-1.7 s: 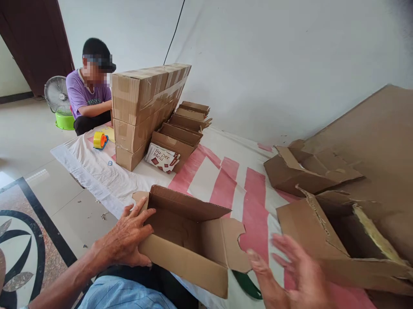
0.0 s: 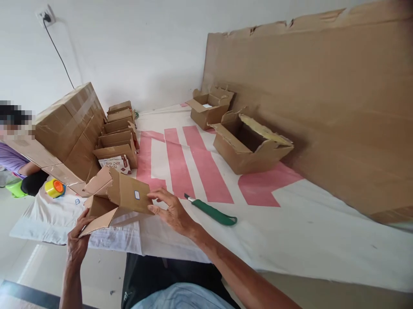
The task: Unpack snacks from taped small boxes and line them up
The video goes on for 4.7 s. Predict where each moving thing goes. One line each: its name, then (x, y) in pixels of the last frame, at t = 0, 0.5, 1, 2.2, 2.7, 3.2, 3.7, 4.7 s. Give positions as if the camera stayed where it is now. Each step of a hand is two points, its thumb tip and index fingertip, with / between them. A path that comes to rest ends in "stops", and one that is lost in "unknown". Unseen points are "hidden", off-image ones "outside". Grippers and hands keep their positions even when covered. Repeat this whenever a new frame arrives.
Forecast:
empty open cardboard box: (116, 199) (118, 201) (132, 196) (114, 171) (113, 167) (112, 168) (112, 169) (111, 175)
green utility knife: (212, 211) (212, 211) (212, 211) (212, 211) (212, 211) (212, 211) (212, 211) (201, 205)
left hand: (95, 225)/(96, 221) (97, 225)/(100, 221) (103, 214)/(116, 207) (106, 183)/(101, 175) (106, 177)/(103, 177) (123, 187)/(119, 190) (121, 182)/(117, 186) (135, 209)/(136, 205)
right hand: (148, 206)/(145, 199) (144, 197)/(147, 199) (163, 207)/(158, 194) (156, 208)/(150, 197) (155, 208)/(149, 196) (155, 209)/(150, 198) (155, 209)/(149, 196) (199, 209)/(197, 201)

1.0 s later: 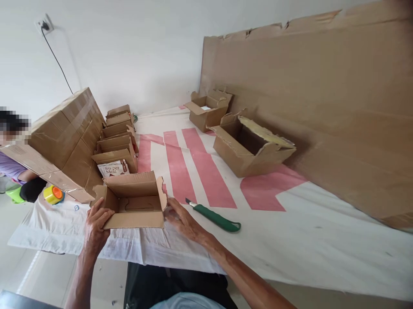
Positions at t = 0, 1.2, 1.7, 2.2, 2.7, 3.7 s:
empty open cardboard box: (132, 203) (114, 176) (112, 173) (112, 173) (111, 175) (111, 181)
green utility knife: (214, 217) (214, 217) (214, 217) (214, 217) (214, 217) (203, 211)
left hand: (103, 222)/(116, 214) (105, 190)/(100, 182) (106, 184)/(102, 183) (123, 193)/(119, 196) (121, 187)/(117, 192) (136, 215)/(136, 210)
right hand: (164, 214)/(158, 200) (157, 214)/(151, 202) (156, 214)/(150, 202) (156, 215)/(151, 204) (155, 215)/(150, 202) (201, 215)/(199, 207)

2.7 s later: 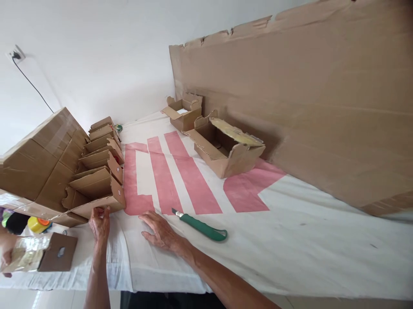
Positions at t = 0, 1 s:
green utility knife: (201, 227) (189, 223)
left hand: (107, 207)/(104, 213) (125, 236)/(126, 230)
right hand: (144, 234)/(137, 220) (188, 228)/(184, 220)

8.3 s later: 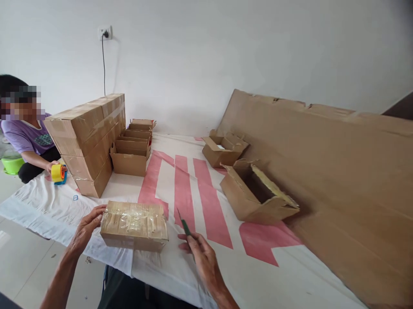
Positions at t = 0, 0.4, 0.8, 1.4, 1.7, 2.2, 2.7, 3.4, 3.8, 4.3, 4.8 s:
green utility knife: (186, 228) (176, 232) (186, 211) (135, 215) (130, 216) (136, 211) (143, 213) (168, 211) (199, 210) (221, 242) (230, 261)
small taped cardboard box: (134, 226) (142, 226) (148, 228) (151, 231) (151, 232) (151, 230) (149, 228) (144, 226) (143, 224) (145, 224) (145, 233)
left hand: (103, 215)/(109, 213) (117, 222)/(116, 217) (120, 226)/(124, 213) (120, 229)/(124, 214) (121, 229)/(124, 214) (122, 228)/(124, 214) (116, 230)/(122, 221) (117, 224)/(120, 218) (120, 224)/(122, 217) (124, 227)/(125, 213) (123, 245)/(126, 208)
right hand: (189, 235)/(184, 236) (177, 230)/(172, 233) (192, 214)/(187, 215) (146, 214)/(143, 217) (142, 215)/(138, 216) (145, 210)/(147, 218) (150, 209)/(156, 215) (170, 209)/(174, 215) (192, 208)/(202, 218) (221, 248)/(217, 240) (201, 236)/(200, 227)

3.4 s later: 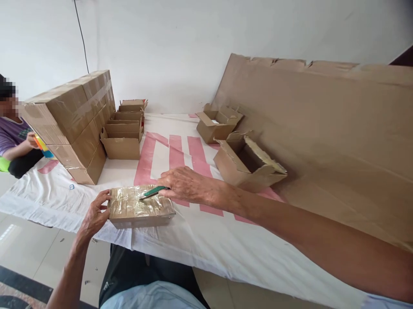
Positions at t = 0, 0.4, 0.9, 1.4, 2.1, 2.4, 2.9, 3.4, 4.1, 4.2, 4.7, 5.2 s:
green utility knife: (157, 191) (186, 186) (210, 212) (218, 227) stops
small taped cardboard box: (141, 207) (141, 205) (142, 204) (144, 212) (143, 205) (142, 207) (148, 208) (148, 204) (147, 205) (146, 204) stops
left hand: (112, 208)/(115, 203) (116, 208)/(117, 201) (120, 210)/(120, 198) (119, 227)/(120, 193) (122, 224)/(118, 183) (122, 219)/(120, 185) (128, 220)/(123, 186) (140, 211)/(134, 219) (121, 209)/(116, 211) (131, 218)/(122, 202) (137, 221)/(122, 193) (137, 223)/(124, 188)
right hand: (161, 188)/(166, 193) (183, 184)/(192, 193) (211, 217)/(209, 211) (193, 209)/(192, 201) (157, 214)/(150, 178) (161, 220)/(152, 181) (162, 201)/(154, 181) (176, 189)/(164, 179) (180, 191)/(173, 194) (176, 191)/(173, 196) (157, 210)/(158, 207) (154, 209)/(150, 207)

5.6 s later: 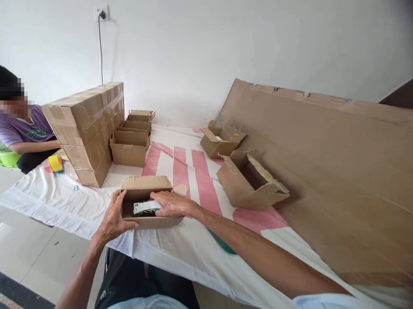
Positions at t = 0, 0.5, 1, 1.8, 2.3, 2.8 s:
small taped cardboard box: (151, 204) (149, 214) (152, 210) stops
green and white snack carton: (146, 208) (159, 189) (151, 164) (145, 154) (145, 155) (150, 150)
left hand: (136, 224)/(127, 189) (130, 202)/(127, 182) (151, 183)/(147, 164) (144, 170)/(143, 156) (146, 170)/(144, 155) (148, 166)/(146, 148)
right hand: (158, 213)/(155, 206) (159, 198)/(152, 185) (148, 177)/(142, 170) (143, 162)/(137, 157) (145, 162)/(138, 154) unknown

